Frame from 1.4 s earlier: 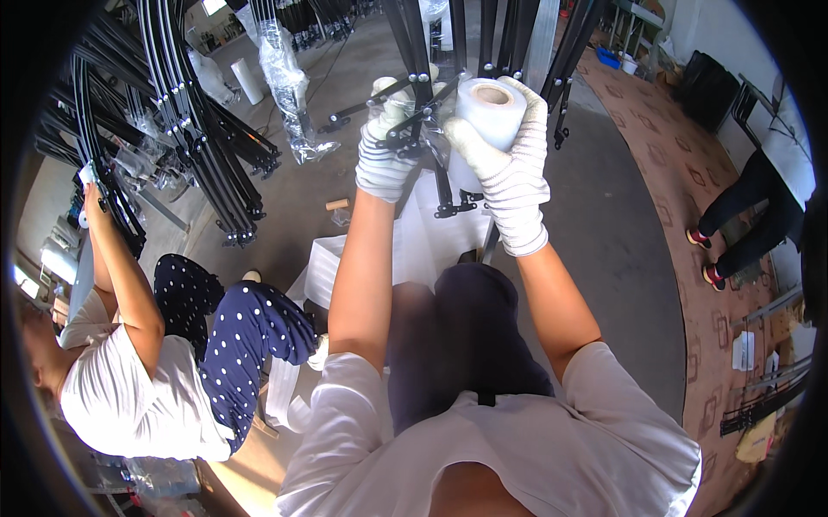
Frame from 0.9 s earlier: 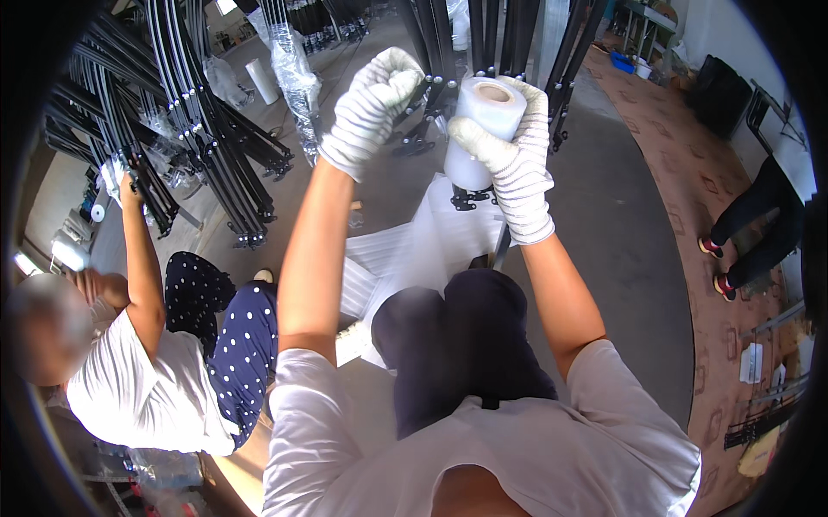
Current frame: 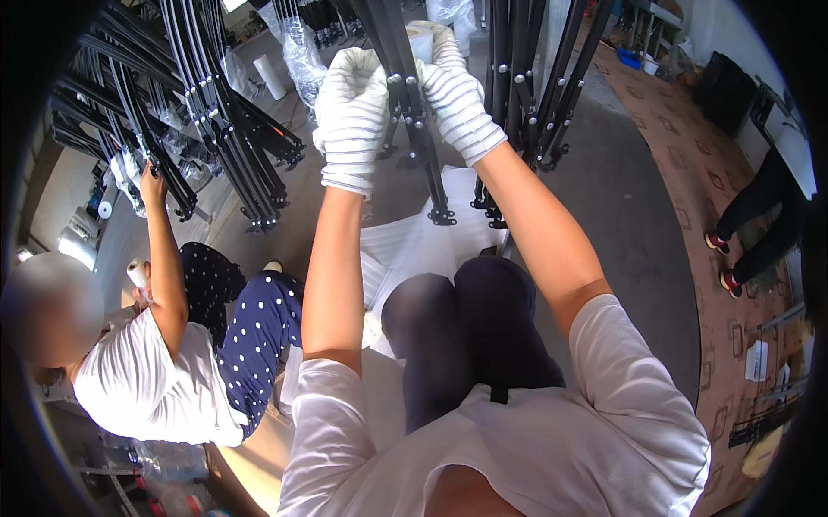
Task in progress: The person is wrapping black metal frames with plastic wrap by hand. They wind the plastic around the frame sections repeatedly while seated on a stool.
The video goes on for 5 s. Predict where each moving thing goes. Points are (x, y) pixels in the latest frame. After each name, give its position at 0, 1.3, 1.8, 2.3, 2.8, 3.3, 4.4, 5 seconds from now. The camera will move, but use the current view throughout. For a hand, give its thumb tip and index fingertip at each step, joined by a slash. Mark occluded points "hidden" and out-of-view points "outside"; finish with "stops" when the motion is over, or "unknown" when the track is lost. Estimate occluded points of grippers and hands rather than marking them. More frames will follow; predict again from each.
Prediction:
roll of clear plastic wrap: (419, 49) (345, 129) (367, 141) (388, 146) (427, 178) (473, 176) (479, 176) (480, 167)
folded black metal frame section: (404, 90) (450, 81) (450, 80) (452, 78) (450, 82) (430, 76) (430, 82) (426, 75)
left hand: (390, 68)/(381, 60) (314, 124)/(364, 93) (361, 163)/(374, 105) (407, 174)/(403, 114) (439, 180)/(435, 143) (480, 200)/(445, 133) (426, 98)/(413, 67) (453, 102)/(438, 83)
right hand: (393, 56)/(414, 30) (419, 85)/(417, 71) (423, 94)/(423, 77) (439, 80)/(433, 71) (465, 129)/(455, 103) (460, 197)/(467, 144) (466, 185)/(479, 151) (454, 169)/(483, 146)

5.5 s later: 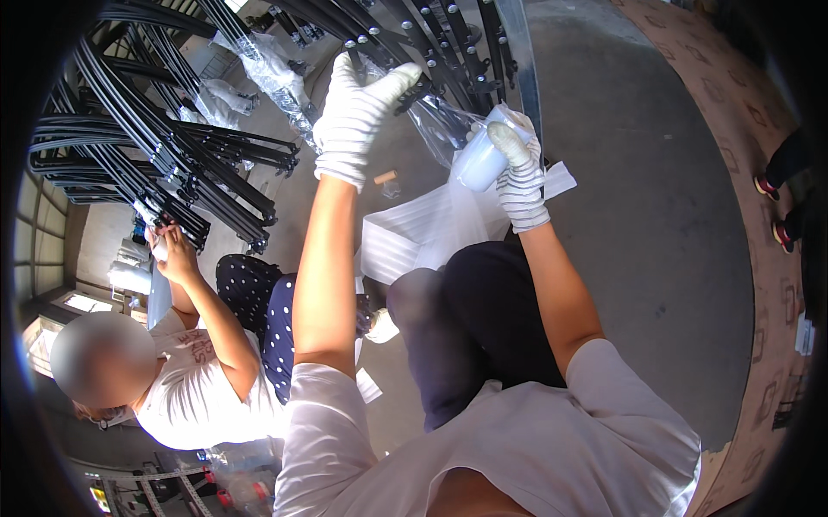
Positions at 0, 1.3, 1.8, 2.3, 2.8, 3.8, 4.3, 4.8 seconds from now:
roll of clear plastic wrap: (489, 149) (448, 138) (466, 182) (416, 162) (384, 152) (406, 167) (391, 54) outside
folded black metal frame section: (369, 49) (333, 69) (351, 64) (343, 68) (345, 67) (367, 59) (354, 66) (291, 100)
left hand: (409, 69)/(386, 58) (349, 92)/(351, 70) (373, 102)/(376, 76) (348, 82)/(367, 55) (325, 80)/(362, 65) (403, 99)/(370, 61) (341, 63)/(367, 25) (314, 95)/(320, 74)
right hand: (494, 131)/(500, 113) (423, 144)/(434, 108) (443, 208)/(462, 141) (395, 193)/(393, 116) (366, 171)/(375, 82) (413, 176)/(420, 85) outside outside

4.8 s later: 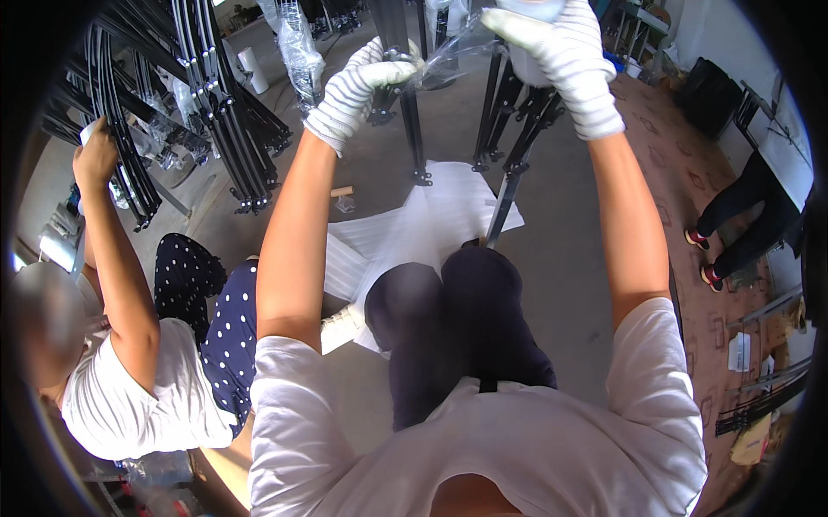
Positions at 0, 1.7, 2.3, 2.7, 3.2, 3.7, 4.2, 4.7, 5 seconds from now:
roll of clear plastic wrap: (533, 32) outside (371, 62) (369, 70) (385, 65) (490, 89) (505, 67) (488, 70) (490, 23)
folded black metal frame section: (399, 62) (489, 74) (446, 64) (446, 64) (446, 64) (446, 64) (438, 63) (428, 64) (438, 63)
left hand: (409, 69)/(413, 56) (466, 46)/(462, 31) (425, 86)/(381, 46) (407, 85)/(371, 49) (437, 99)/(377, 37) (414, 41)/(415, 28) (464, 65)/(458, 50) (437, 53)/(449, 51) (406, 44)/(437, 45)
right hand: (505, 7)/(514, 6) outside outside (459, 77)/(455, 45) (533, 35)/(490, 45) (515, 80)/(492, 58) (528, 53)/(507, 39) (468, 54)/(493, 23) (450, 31)/outside

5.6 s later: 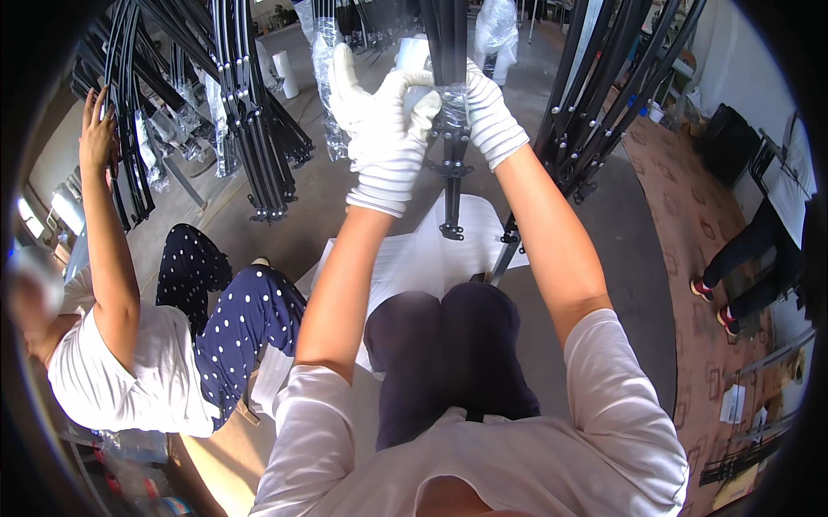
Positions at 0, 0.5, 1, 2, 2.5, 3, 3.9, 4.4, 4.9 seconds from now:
roll of clear plastic wrap: (414, 65) (416, 96) (366, 130) (457, 193) (472, 183) (462, 191) (487, 165) (469, 108) (389, 141)
folded black metal frame section: (452, 103) (452, 103) (459, 111) (487, 106) (487, 106) (494, 93) (424, 102) (427, 100) (429, 108)
left hand: (443, 95)/(421, 80) (439, 114)/(425, 78) (387, 152)/(378, 101) (432, 200)/(455, 171) (451, 206)/(469, 161) (507, 98)/(509, 93) (449, 125)/(441, 94) (436, 125)/(436, 96) (408, 134)/(396, 109)
right hand: (434, 73)/(428, 42) (457, 61)/(429, 62) (461, 147)/(445, 126) (533, 156)/(499, 142) (496, 180)/(493, 162) (497, 182)/(490, 169) (463, 149)/(510, 129) (444, 104)/(483, 71) (442, 92)/(419, 72)

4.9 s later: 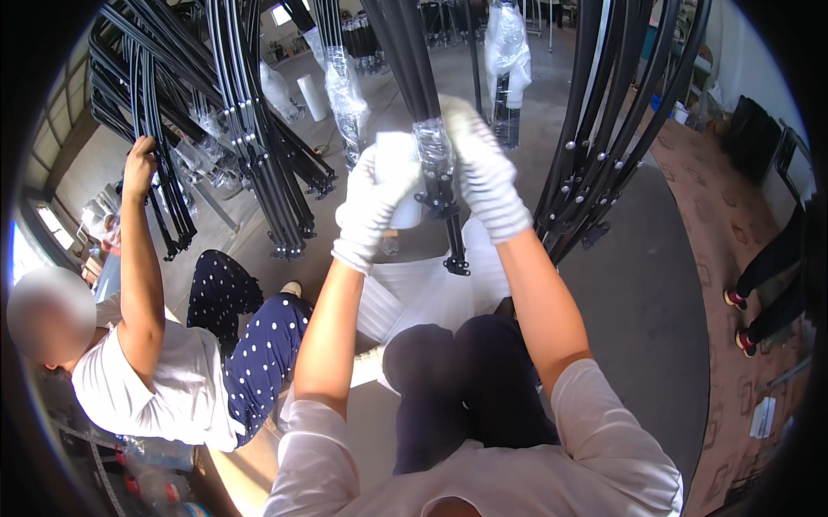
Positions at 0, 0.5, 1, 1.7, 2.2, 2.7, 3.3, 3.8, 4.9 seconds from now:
roll of clear plastic wrap: (399, 177) (403, 221) (543, 283) (484, 123) (504, 18) (402, 50) (585, 193) (580, 217) (408, 207)
folded black metal frame section: (433, 142) (433, 142) (433, 142) (393, 159) (415, 138) (479, 139) (479, 139) (438, 160) (449, 147)
left hand: (417, 170)/(405, 142) (420, 228)/(408, 172) (497, 146)/(485, 118) (320, 138)/(400, 110) (433, 161)/(415, 116) (403, 107)/(329, 59) (533, 227)/(495, 114) (406, 101)/(465, 117) (427, 227)/(412, 172)
right hand: (444, 126)/(422, 103) (477, 168)/(491, 131) (543, 314)/(542, 212) (426, 92)/(406, 44) (452, 25)/outside (415, 24)/(380, 35) (618, 207)/(562, 128) (563, 199)/(585, 160) (456, 180)/(431, 161)

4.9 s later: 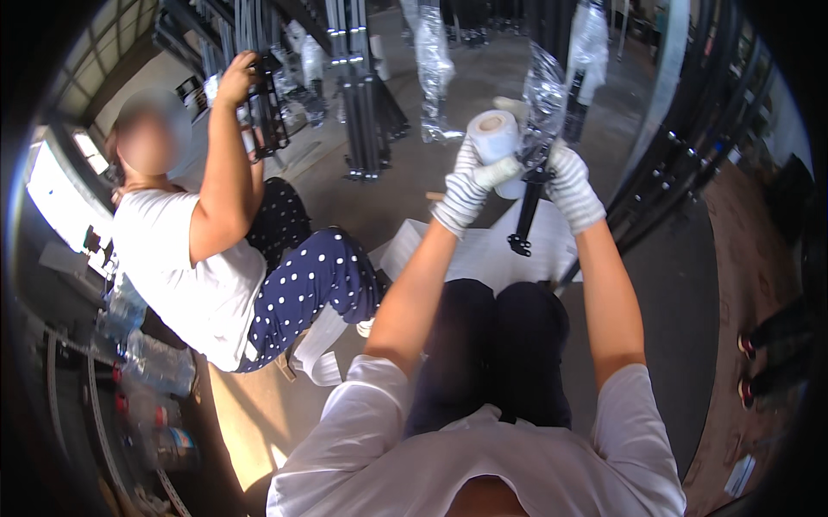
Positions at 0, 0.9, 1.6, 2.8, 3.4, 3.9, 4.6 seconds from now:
roll of clear plastic wrap: (498, 150) (606, 218) (608, 196) (682, 306) (671, 253) (637, 265) (588, 263)
folded black metal frame section: (543, 106) (568, 123) (551, 115) (539, 99) (577, 103) (577, 103) (566, 100)
left hand: (516, 167)/(504, 123) (572, 177)/(575, 130) (569, 181)/(532, 124) (570, 115)/(532, 91) (551, 165)/(536, 133) (555, 332)/(563, 323) (579, 137)/(570, 124)
right hand: (547, 134)/(523, 117) (601, 205)/(609, 164) (584, 184)/(610, 135) (727, 325)/(695, 217) (703, 262)/(671, 189) (661, 264)/(630, 215) (613, 245)/(576, 231)

